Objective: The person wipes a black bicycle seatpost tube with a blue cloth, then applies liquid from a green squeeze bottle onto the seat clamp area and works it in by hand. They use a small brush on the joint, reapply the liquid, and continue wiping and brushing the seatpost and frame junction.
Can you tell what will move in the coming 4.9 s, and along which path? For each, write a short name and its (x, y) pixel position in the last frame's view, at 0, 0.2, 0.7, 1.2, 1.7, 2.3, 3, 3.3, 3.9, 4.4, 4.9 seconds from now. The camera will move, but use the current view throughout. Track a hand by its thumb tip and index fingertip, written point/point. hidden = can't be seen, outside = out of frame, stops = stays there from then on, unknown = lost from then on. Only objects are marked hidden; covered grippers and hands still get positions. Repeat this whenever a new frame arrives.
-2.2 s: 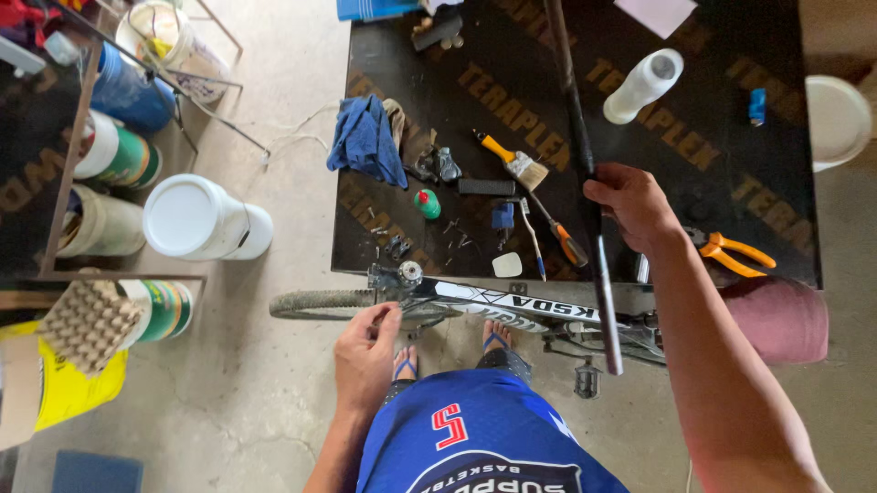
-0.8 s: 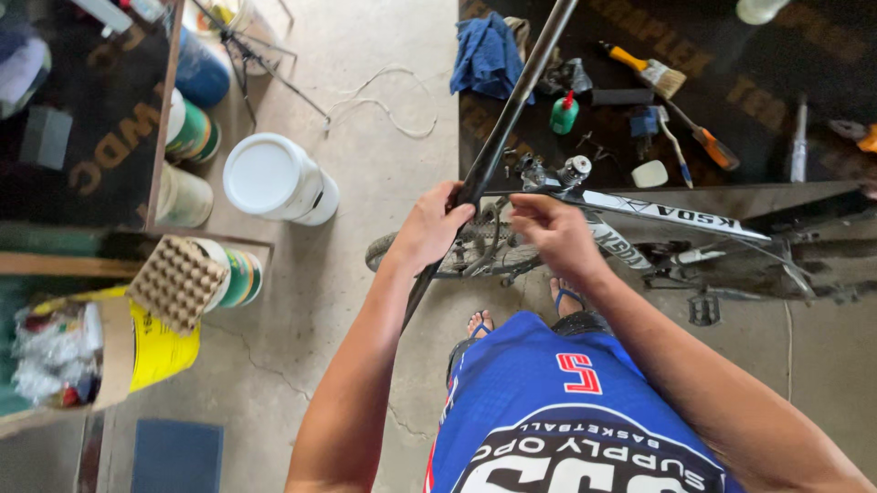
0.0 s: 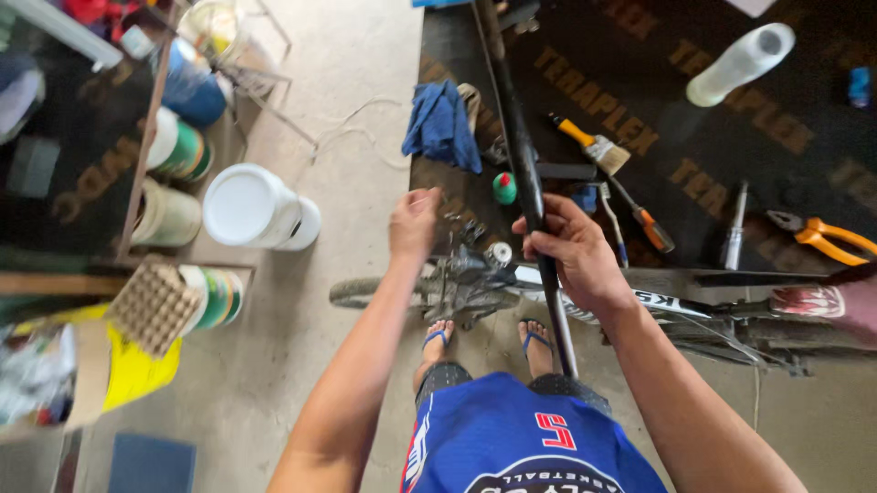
black handlebar tube: (522, 167) (511, 160) (504, 141) (518, 156) (507, 135) (414, 132) (369, 157) (389, 154) (397, 148) (537, 177) (491, 203)
blue cloth: (441, 126) (441, 126) (441, 126) (457, 101) (351, 51) (372, 149) (335, 175) (313, 149) (279, 126) (364, 110) (389, 62)
left hand: (433, 193)/(423, 194) (400, 159)/(370, 142) (437, 134)/(434, 87) (459, 133)/(434, 112) (333, 64)/(384, 57) (422, 121)/(427, 133) (377, 148)/(385, 144) (410, 163)/(397, 151) (350, 104)/(392, 125) (367, 68)/(390, 85) (457, 93)/(460, 109)
right hand: (532, 237)/(528, 200) (527, 219)/(514, 204) (499, 226)/(501, 215) (520, 227)/(506, 216) (515, 200)/(507, 193) (431, 172)/(424, 166) (396, 206)/(401, 195) (418, 136)/(397, 117) (415, 179)/(435, 162) (530, 228)/(512, 240) (491, 263)/(478, 267)

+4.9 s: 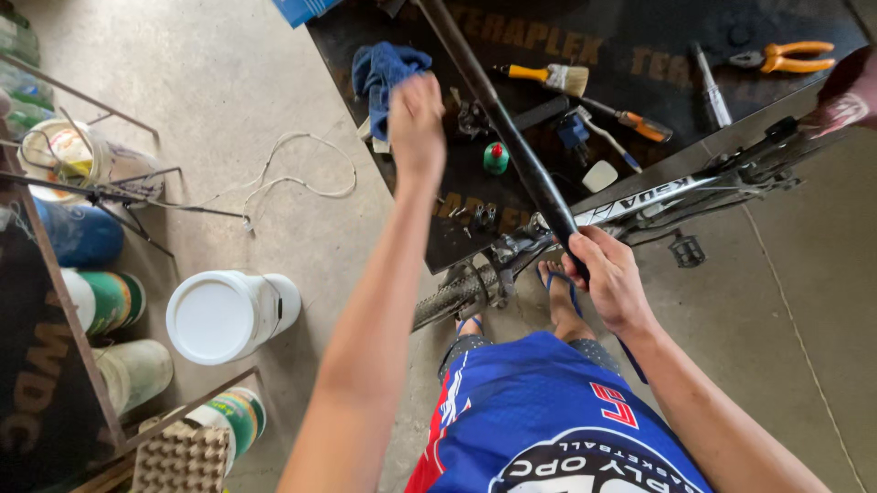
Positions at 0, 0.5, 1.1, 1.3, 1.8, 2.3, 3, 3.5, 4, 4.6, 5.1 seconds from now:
black handlebar tube: (534, 178) (500, 253) (497, 265) (504, 252) (510, 241) (510, 242) (508, 240) (509, 243) (513, 247) (510, 245) (524, 245)
left hand: (422, 83)/(429, 98) (476, 257)/(485, 257) (481, 270)/(487, 267) (490, 255)/(496, 249) (506, 251)/(501, 241) (508, 250)/(498, 238) (502, 241)/(494, 237) (489, 237)/(492, 235) (484, 245)/(488, 240) (501, 246)/(498, 241) (470, 230)/(474, 231)
right hand: (576, 236)/(559, 247) (545, 283)/(522, 306) (528, 297)/(519, 315) (531, 281)/(522, 299) (528, 270)/(527, 290) (529, 269)/(528, 281) (524, 275)/(526, 267) (527, 272)/(521, 274) (538, 263)/(526, 277) (526, 272)/(524, 285) (539, 281)/(539, 273)

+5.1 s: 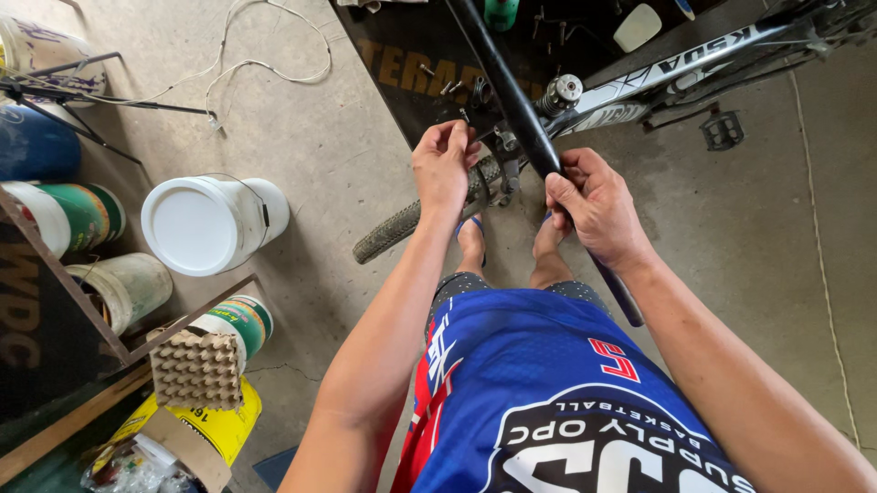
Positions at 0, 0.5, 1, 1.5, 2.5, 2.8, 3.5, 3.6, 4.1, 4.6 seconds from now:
black handlebar tube: (530, 134) (504, 138) (498, 142) (512, 138) (510, 134) (514, 134) (515, 135) (516, 135) (510, 134) (509, 128)
left hand: (461, 122)/(467, 123) (479, 114)/(492, 123) (473, 119)/(481, 132) (493, 123)/(492, 118) (497, 120)/(493, 114) (504, 135)/(496, 121) (505, 133)/(500, 119) (508, 133)/(503, 119) (492, 132)/(496, 115) (504, 137)/(495, 119)
right hand: (549, 179)/(548, 170) (527, 194)/(547, 162) (527, 189)/(534, 181) (540, 172)/(531, 185) (527, 173)/(537, 172) (527, 170)/(537, 163) (527, 166)/(539, 159) (529, 170)/(536, 167) (524, 174)/(528, 159) (520, 163)/(529, 151)

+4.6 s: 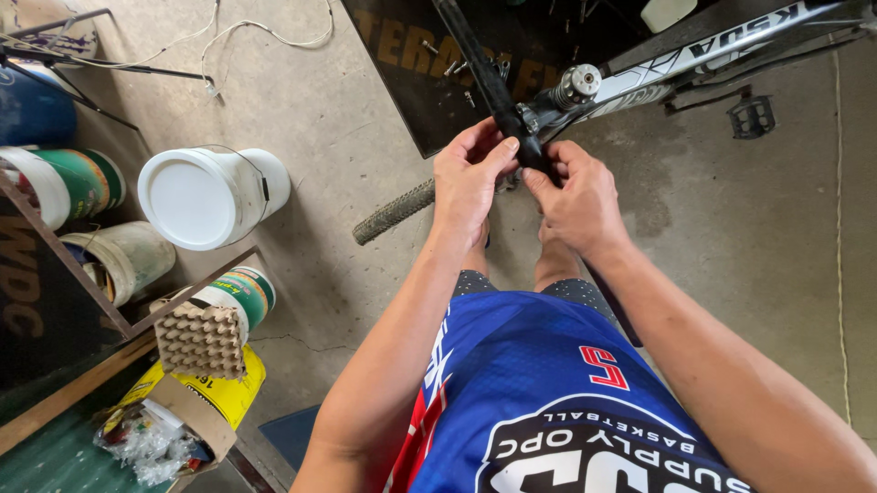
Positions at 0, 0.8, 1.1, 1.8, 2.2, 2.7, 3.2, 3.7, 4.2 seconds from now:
black stem faceplate: (498, 65) (498, 65) (498, 65) (498, 65) (498, 65) (498, 65) (498, 65) (498, 65) (464, 93)
left hand: (511, 142)/(502, 118) (504, 134)/(496, 109) (503, 134)/(496, 111) (508, 136)/(500, 111) (507, 134)/(498, 112) (508, 133)/(499, 112) (504, 136)/(498, 118) (499, 133)/(502, 117) (467, 100)/(458, 107)
right hand: (527, 173)/(537, 159) (521, 167)/(530, 158) (521, 167)/(533, 155) (524, 167)/(537, 160) (524, 166)/(531, 164) (524, 166)/(532, 161) (525, 155)/(552, 110) (517, 135)/(527, 99) (522, 139)/(530, 106)

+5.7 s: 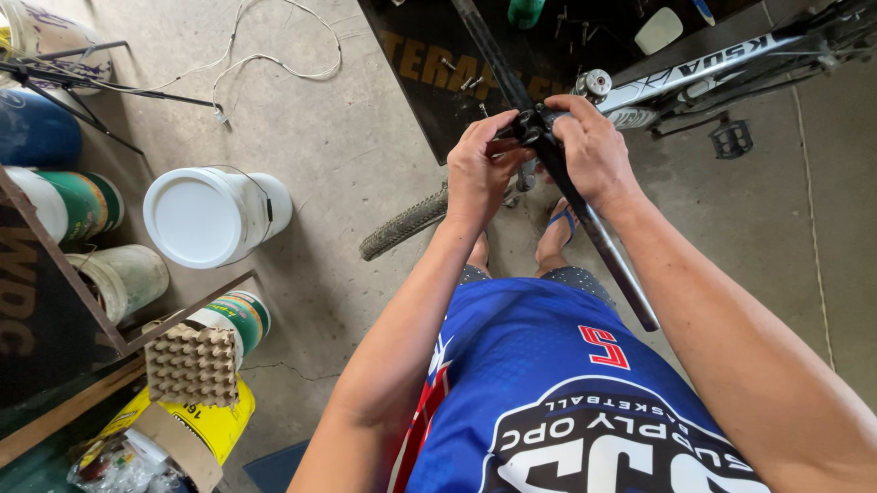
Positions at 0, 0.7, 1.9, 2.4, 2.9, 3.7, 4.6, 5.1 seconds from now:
black stem faceplate: (528, 127) (530, 123) (532, 119) (530, 121) (546, 124) stops
small metal bolt: hidden hidden hidden hidden (513, 70) (468, 84) (578, 185) (637, 201)
left hand: (529, 151)/(515, 111) (513, 123)/(510, 114) (516, 125)/(505, 121) (510, 120)/(502, 117) (479, 118)/(481, 123) (480, 99)/(471, 101) (572, 199)/(564, 181) (643, 212)/(641, 205)
right hand: (553, 131)/(552, 119) (545, 145)/(548, 102) (529, 145)/(546, 103) (539, 162)/(569, 102) (628, 185)/(652, 120) (643, 284)/(648, 233) (581, 189)/(578, 183) (643, 192)/(637, 193)

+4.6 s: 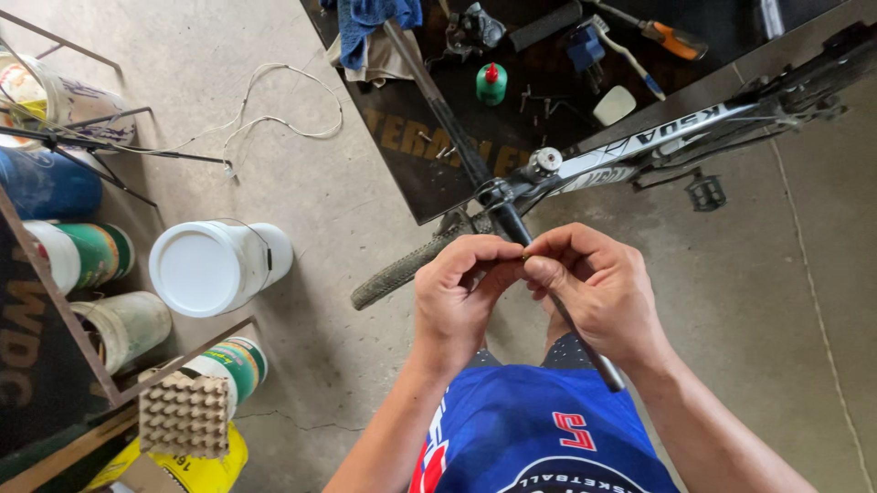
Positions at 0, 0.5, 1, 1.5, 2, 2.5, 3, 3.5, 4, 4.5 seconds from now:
small metal bolt: (525, 256) (581, 273) (635, 290) (675, 256) (707, 231) (695, 226) (705, 235) (685, 254) (718, 278) (700, 271)
white and blue toothbrush: (628, 58) (628, 58) (628, 58) (625, 18) (615, 11) (696, 177) (737, 183) (729, 204) (728, 252) (720, 203)
left hand: (519, 268)/(512, 252) (586, 283)/(581, 278) (641, 305)/(635, 298) (683, 265)/(678, 258) (709, 244)/(706, 233) (702, 241)/(706, 235) (715, 263)/(707, 257) (686, 275)/(676, 271) (710, 288)/(718, 290) (697, 291)/(702, 294)
right hand: (529, 259)/(528, 252) (589, 263)/(585, 263) (661, 247)/(654, 258) (659, 54)/(664, 38) (644, 31)/(642, 14) (745, 185)/(733, 175) (782, 207)/(762, 195) (807, 236)/(775, 228) (783, 277)/(758, 268) (786, 241)/(762, 232)

